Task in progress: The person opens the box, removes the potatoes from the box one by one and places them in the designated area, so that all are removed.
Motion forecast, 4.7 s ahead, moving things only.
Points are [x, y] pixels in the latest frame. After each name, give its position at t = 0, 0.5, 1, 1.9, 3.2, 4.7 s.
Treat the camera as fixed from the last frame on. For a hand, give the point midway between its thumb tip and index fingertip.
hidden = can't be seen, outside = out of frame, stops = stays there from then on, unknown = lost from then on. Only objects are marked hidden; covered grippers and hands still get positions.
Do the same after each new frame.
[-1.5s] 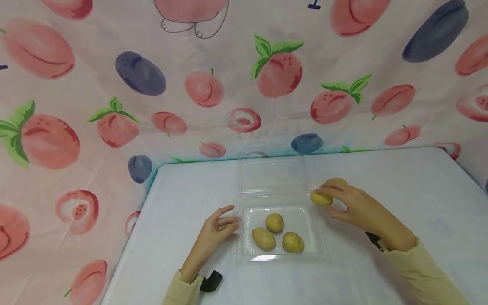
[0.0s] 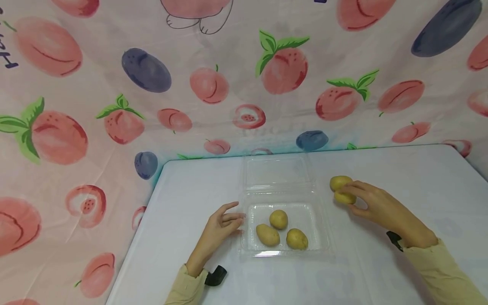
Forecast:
right hand: [345, 200] [344, 202] [345, 203] [337, 204] [309, 216] [288, 240]

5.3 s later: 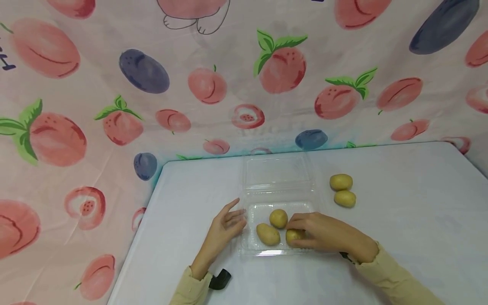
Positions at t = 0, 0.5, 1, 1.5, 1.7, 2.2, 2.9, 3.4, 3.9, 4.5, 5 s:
yellow potato with dark spots: [296, 237] [300, 231] [307, 226] [315, 218] [317, 215] [328, 208] [339, 202] [350, 198] [357, 194] [363, 189] [364, 189]
right hand: [289, 237] [294, 231] [302, 227] [310, 221] [313, 218] [322, 211] [332, 207] [345, 201] [352, 195] [358, 191] [359, 191]

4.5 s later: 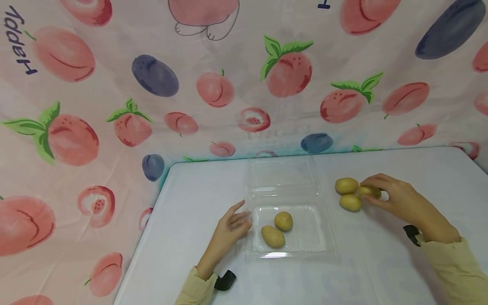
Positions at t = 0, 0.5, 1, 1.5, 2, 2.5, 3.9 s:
right hand: [364, 194] [365, 194] [365, 195] [363, 194] [363, 194] [359, 194] [323, 201]

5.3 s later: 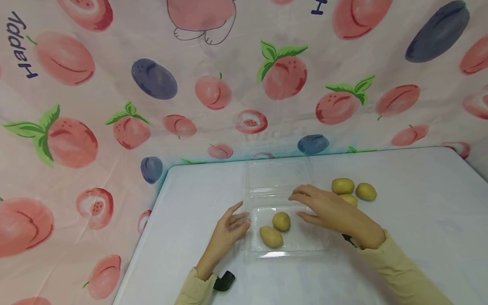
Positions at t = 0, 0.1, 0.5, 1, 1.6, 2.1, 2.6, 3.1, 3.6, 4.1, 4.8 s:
round yellow potato: [281, 221] [281, 221] [281, 221] [281, 221] [282, 222] [283, 222] [283, 220] [288, 215] [297, 208] [308, 205] [320, 201]
right hand: [295, 208] [294, 208] [289, 212] [286, 213] [280, 218] [281, 222] [281, 222] [285, 217] [295, 211] [306, 207] [318, 204]

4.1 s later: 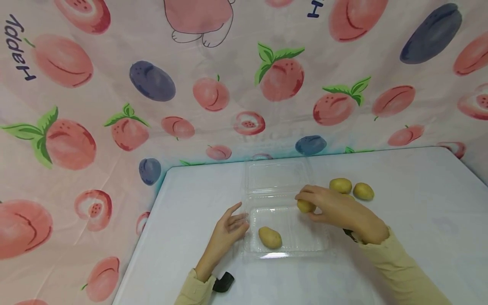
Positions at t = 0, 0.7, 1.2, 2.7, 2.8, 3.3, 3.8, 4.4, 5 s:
round yellow potato: [306, 205] [318, 202] [327, 200] [355, 205] [357, 205] [364, 205] stops
right hand: [304, 207] [316, 205] [324, 204] [351, 210] [353, 210] [359, 208] stops

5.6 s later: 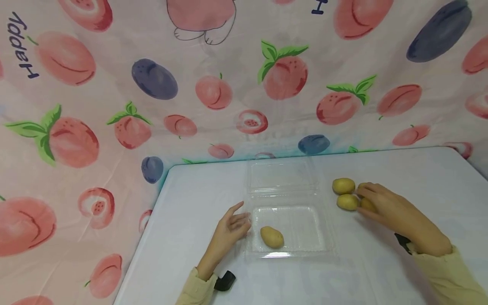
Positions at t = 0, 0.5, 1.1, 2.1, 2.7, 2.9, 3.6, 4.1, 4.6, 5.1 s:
right hand: [356, 203] [339, 199] [321, 199] [297, 208] [286, 212] [282, 214] [273, 224] [270, 234] [271, 232] [272, 231]

